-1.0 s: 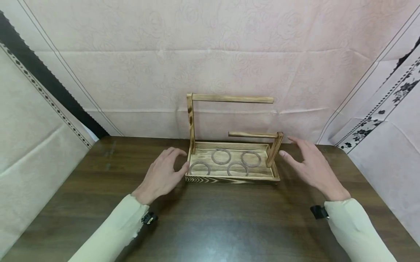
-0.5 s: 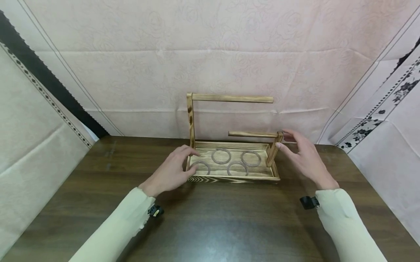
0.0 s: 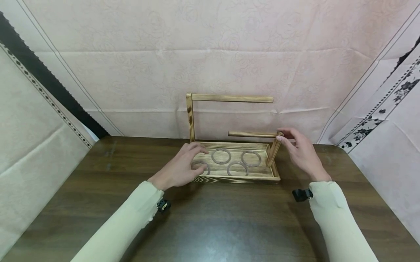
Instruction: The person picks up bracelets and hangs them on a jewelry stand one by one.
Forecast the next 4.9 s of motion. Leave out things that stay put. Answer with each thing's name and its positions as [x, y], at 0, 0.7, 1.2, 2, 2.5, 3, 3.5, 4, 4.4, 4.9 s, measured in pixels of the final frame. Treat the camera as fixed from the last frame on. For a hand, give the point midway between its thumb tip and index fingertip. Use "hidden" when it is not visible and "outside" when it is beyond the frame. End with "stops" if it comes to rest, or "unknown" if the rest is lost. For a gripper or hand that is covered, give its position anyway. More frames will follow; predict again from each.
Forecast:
left hand: [207, 160] [217, 157] [225, 154] [237, 153] [244, 155] [252, 156] [256, 159] stops

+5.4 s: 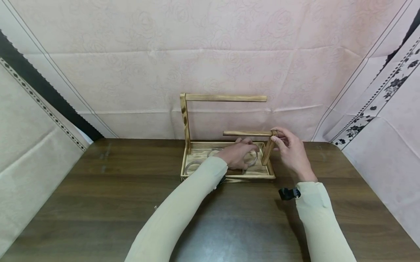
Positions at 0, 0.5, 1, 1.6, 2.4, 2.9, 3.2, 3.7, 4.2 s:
translucent pale purple bangle: [247, 159] [245, 159] [243, 160] [241, 160] [235, 160] [231, 159] [228, 158] [225, 155] [222, 153]
left hand: [252, 159] [249, 160] [247, 162] [245, 161] [239, 161] [236, 161] [232, 161] [227, 158] [224, 152]

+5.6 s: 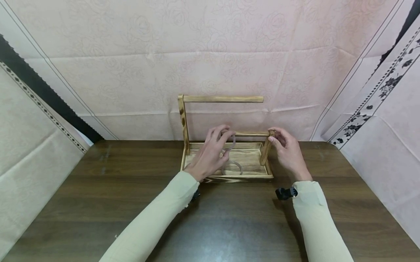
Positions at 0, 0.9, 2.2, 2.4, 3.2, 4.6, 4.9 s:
translucent pale purple bangle: [229, 142] [236, 141] [251, 141] [253, 141] [257, 143] [255, 138] [257, 139]
left hand: [230, 142] [236, 142] [250, 142] [252, 142] [258, 142] [254, 147] [251, 152]

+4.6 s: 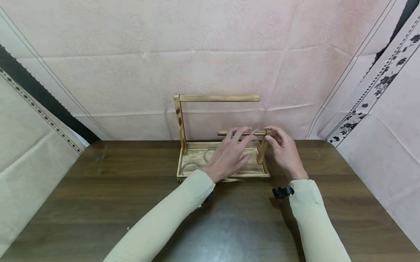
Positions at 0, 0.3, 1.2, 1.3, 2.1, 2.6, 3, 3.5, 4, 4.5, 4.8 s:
left hand: [251, 146] [248, 151] [234, 160] [233, 161] [234, 170] [233, 171] [233, 171] [234, 171] [234, 169] stops

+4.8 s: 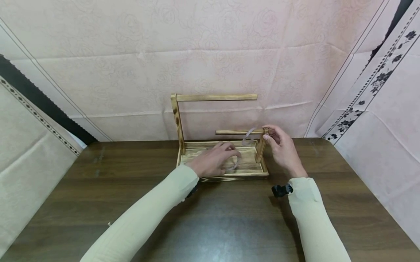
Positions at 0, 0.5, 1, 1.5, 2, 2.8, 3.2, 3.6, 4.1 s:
translucent pale purple bangle: [229, 164] [227, 162] [228, 161] [227, 160] [225, 158] [220, 156] [219, 155] [218, 152] [216, 148]
left hand: [232, 165] [230, 164] [230, 161] [231, 161] [227, 160] [222, 158] [221, 156] [220, 154] [218, 149]

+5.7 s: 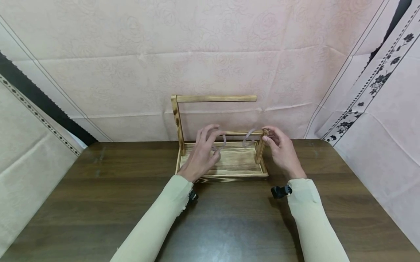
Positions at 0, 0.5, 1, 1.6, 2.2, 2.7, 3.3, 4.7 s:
translucent pale purple bangle: [219, 140] [223, 140] [226, 140] [230, 140] [233, 140] [237, 139] stops
left hand: [219, 141] [222, 141] [226, 141] [229, 141] [232, 140] [234, 140] [237, 140] [201, 132]

